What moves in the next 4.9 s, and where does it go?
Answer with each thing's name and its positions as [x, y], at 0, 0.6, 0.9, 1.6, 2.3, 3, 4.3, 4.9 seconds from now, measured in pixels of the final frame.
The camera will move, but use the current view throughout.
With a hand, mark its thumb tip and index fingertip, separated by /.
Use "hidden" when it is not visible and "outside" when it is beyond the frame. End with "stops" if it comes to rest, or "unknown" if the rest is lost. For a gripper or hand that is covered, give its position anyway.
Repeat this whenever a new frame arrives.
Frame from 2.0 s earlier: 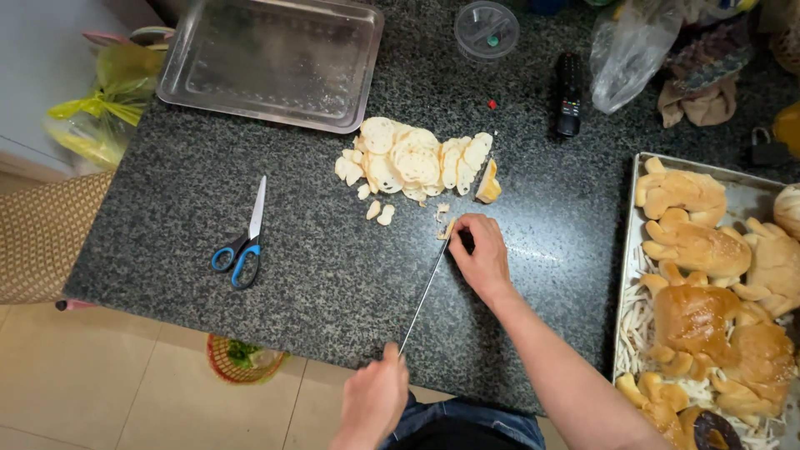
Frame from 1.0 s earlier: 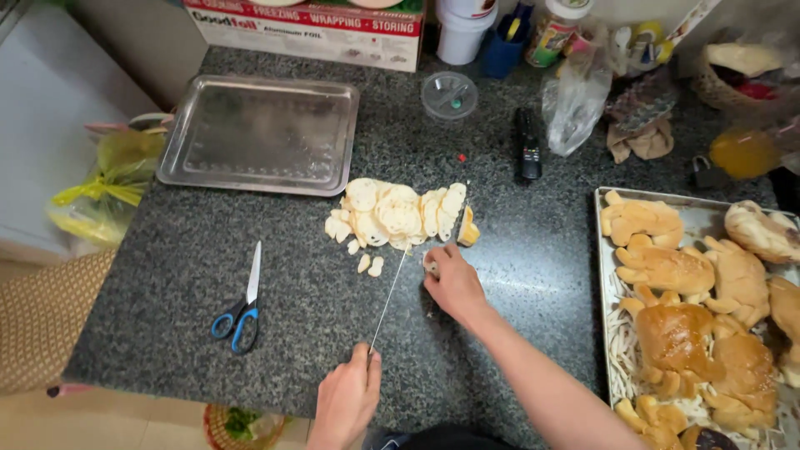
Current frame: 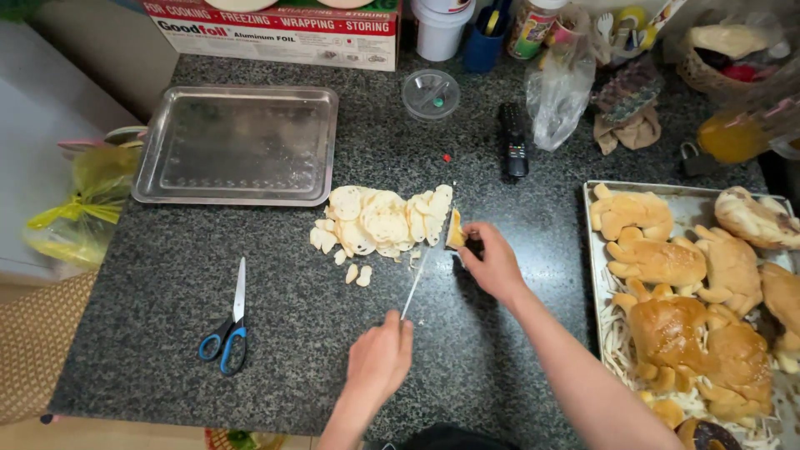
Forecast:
long serrated knife: [418, 275] [438, 269] [443, 271] [441, 280] [441, 282] [446, 270] [444, 275] [447, 261]
left hand: [405, 324]/[398, 329] [428, 320]/[419, 325] [435, 323]/[425, 328] [433, 331]/[422, 337] [433, 334]/[420, 332] [436, 320]/[428, 324] [436, 333]/[426, 334] [439, 316]/[428, 311]

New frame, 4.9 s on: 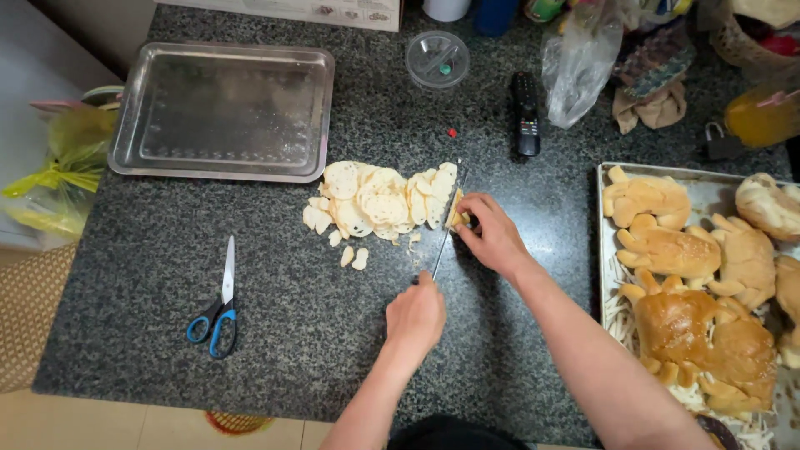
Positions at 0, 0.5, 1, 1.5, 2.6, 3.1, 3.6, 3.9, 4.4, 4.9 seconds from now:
long serrated knife: [445, 238] [443, 242] [437, 260] [430, 283] [446, 259] [450, 245] [450, 244] [443, 259] [442, 253] [445, 250]
left hand: [435, 294]/[424, 289] [430, 303]/[425, 296] [426, 320]/[417, 316] [416, 350]/[406, 346] [435, 317]/[421, 314] [440, 303]/[429, 304] [441, 305]/[429, 301] [433, 320]/[420, 316] [430, 309]/[422, 310] [433, 304]/[424, 302]

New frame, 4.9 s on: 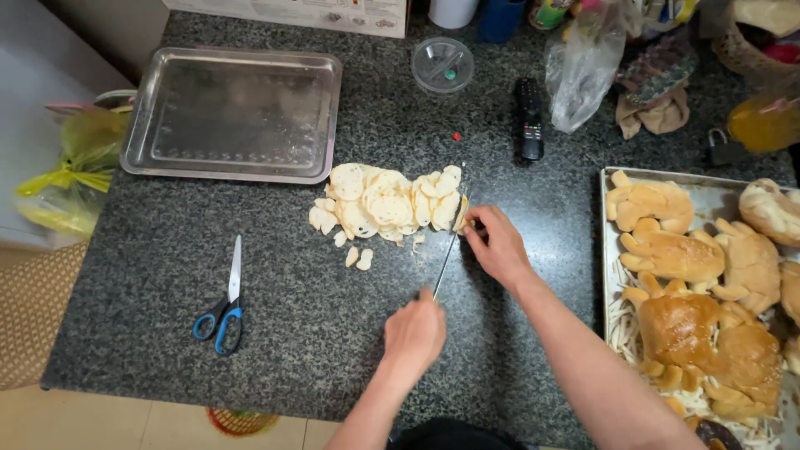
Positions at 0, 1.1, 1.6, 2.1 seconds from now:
long serrated knife: [448, 254] [433, 291] [442, 269] [448, 271]
left hand: [435, 307]/[426, 305] [418, 359]/[408, 355] [428, 327]/[417, 325] [434, 328]/[422, 327]

